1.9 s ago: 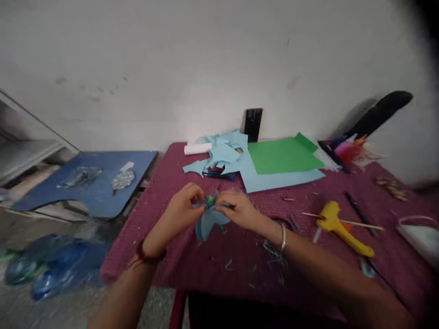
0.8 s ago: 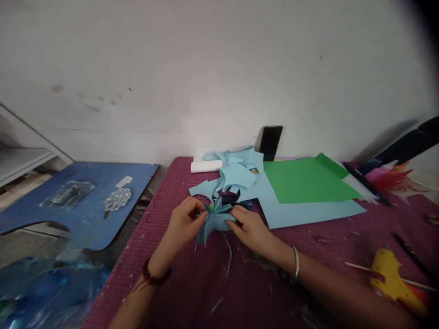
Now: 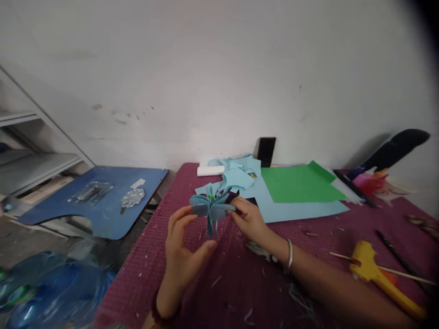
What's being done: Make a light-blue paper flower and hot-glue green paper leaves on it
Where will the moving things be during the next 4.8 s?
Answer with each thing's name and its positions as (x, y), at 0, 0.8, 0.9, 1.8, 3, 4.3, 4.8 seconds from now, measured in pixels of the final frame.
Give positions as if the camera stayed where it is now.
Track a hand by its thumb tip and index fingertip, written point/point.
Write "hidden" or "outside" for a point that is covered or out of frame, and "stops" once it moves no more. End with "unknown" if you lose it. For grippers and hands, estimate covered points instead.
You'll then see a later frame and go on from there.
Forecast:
light-blue paper flower: (211, 207) (228, 240) (230, 235) (204, 234) (215, 231) (207, 233) (186, 224)
black-handled scissors: (273, 259) (273, 259) (273, 259) (278, 262) (266, 246) (294, 243) (297, 242)
left hand: (212, 235)/(200, 219) (233, 255)/(226, 254) (231, 250)/(226, 255) (203, 242)/(206, 238) (216, 257)/(217, 238) (210, 258)/(210, 247) (183, 230)/(182, 234)
right hand: (229, 209)/(231, 215) (256, 257)/(253, 263) (253, 264)/(248, 267) (309, 278)/(288, 264) (289, 266)/(273, 242) (306, 259)/(293, 235) (309, 257)/(298, 237)

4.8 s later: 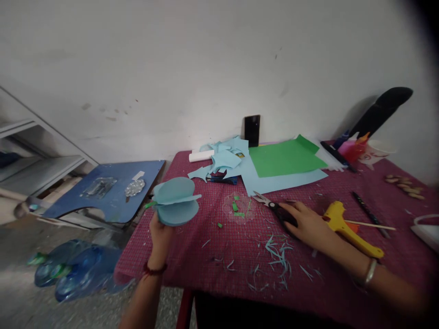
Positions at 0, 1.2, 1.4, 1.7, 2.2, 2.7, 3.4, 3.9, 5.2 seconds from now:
light-blue paper flower: (175, 201) (191, 183) (195, 188) (204, 191) (205, 201) (203, 213) (205, 222) (211, 223) (223, 220)
black-handled scissors: (277, 209) (283, 218) (279, 215) (280, 216) (282, 209) (280, 205) stops
left hand: (173, 206)/(173, 210) (181, 187)/(185, 185) (185, 191)/(188, 191) (194, 200)/(194, 207) (197, 210)/(197, 218) (198, 220)/(199, 224) (200, 229)/(202, 231) (204, 231)/(207, 232) (212, 224)/(215, 225)
right hand: (286, 219)/(278, 205) (294, 232)/(286, 214) (290, 231)/(282, 212) (292, 231)/(285, 212) (293, 223)/(285, 206) (241, 228)/(227, 218) (222, 237)/(211, 230) (225, 234)/(226, 233) (234, 216)/(233, 222)

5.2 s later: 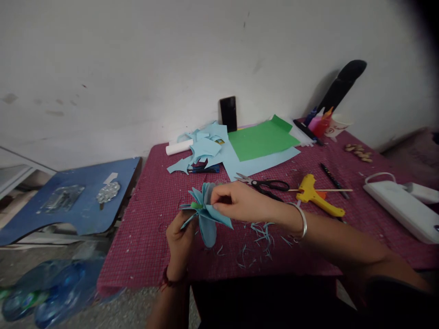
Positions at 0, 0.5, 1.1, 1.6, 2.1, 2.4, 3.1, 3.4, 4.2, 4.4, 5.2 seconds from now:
light-blue paper flower: (206, 212) (202, 205) (202, 203) (206, 203) (203, 206) (196, 202) (179, 195) stops
left hand: (196, 217)/(200, 218) (195, 215)/(198, 215) (197, 214)/(199, 216) (199, 216)/(202, 214) (195, 214)/(198, 208) (187, 205)/(190, 202) (172, 192)/(173, 191) (172, 193)/(172, 190) (171, 197)/(171, 193) stops
right hand: (216, 206)/(216, 213) (208, 226)/(207, 207) (216, 208)/(207, 200) (215, 209)/(208, 195) (225, 218)/(212, 194) (234, 209)/(223, 193) (208, 209)/(194, 201) (202, 212)/(188, 200) (200, 208)/(188, 188) (200, 210)/(188, 193) (192, 217)/(182, 209)

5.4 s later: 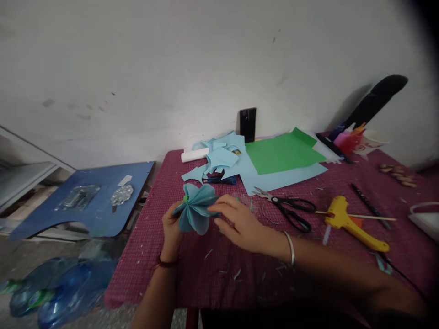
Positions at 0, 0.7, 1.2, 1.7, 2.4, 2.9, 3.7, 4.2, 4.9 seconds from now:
light-blue paper flower: (196, 207) (199, 207) (198, 205) (199, 205) (200, 207) (203, 203) (203, 201) (204, 203) (208, 206)
left hand: (189, 211)/(187, 205) (193, 210)/(192, 206) (196, 211)/(195, 205) (194, 209)/(195, 206) (198, 213)/(197, 207) (198, 211)/(198, 215) (199, 211)/(200, 216) (199, 215)/(203, 212) (195, 220)/(198, 213)
right hand: (216, 220)/(207, 214) (221, 203)/(217, 203) (209, 230)/(207, 207) (212, 222)/(208, 215) (218, 216)/(217, 220) (226, 209)/(224, 213) (217, 218)/(214, 215) (216, 224)/(211, 210) (222, 217)/(218, 222)

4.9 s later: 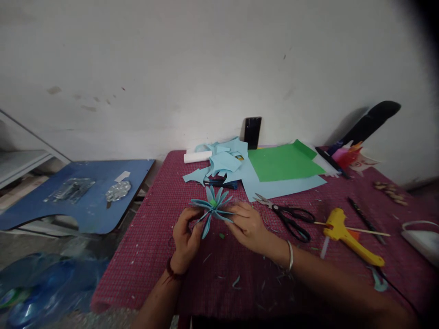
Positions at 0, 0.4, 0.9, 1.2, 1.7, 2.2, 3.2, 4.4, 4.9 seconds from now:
light-blue paper flower: (213, 207) (213, 212) (209, 215) (214, 213) (219, 210) (223, 211) (223, 215) (223, 215) (221, 210)
left hand: (199, 221)/(201, 214) (194, 217)/(194, 217) (200, 220)/(203, 216) (210, 229)/(209, 215) (219, 239)/(215, 214) (209, 236)/(212, 218) (225, 256)/(219, 222) (209, 228)/(221, 222) (210, 228)/(222, 220)
right hand: (227, 220)/(222, 225) (230, 224)/(220, 225) (226, 226)/(217, 227) (228, 224)/(219, 225) (231, 222)/(229, 228) (236, 224)/(240, 234) (237, 228)/(232, 230) (238, 229)/(229, 228) (235, 228)/(235, 223)

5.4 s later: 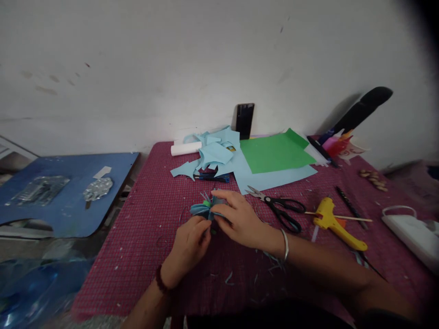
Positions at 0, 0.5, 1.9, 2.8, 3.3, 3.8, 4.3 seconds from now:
light-blue paper flower: (207, 208) (210, 211) (210, 210) (221, 208) (217, 206) (224, 207) (221, 207)
thin wooden stick: (339, 217) (339, 217) (339, 217) (339, 217) (324, 215) (311, 214) (312, 201)
left hand: (206, 228)/(211, 228) (203, 230)/(205, 213) (214, 224)/(203, 205) (209, 211)/(217, 206) (208, 207)/(208, 203) (212, 207)/(217, 204) (210, 209)/(215, 207)
right hand: (219, 215)/(211, 214) (218, 214)/(213, 217) (217, 214)/(213, 217) (223, 205)/(221, 210) (304, 205)/(302, 204) (311, 213)/(306, 212) (317, 200)/(314, 201)

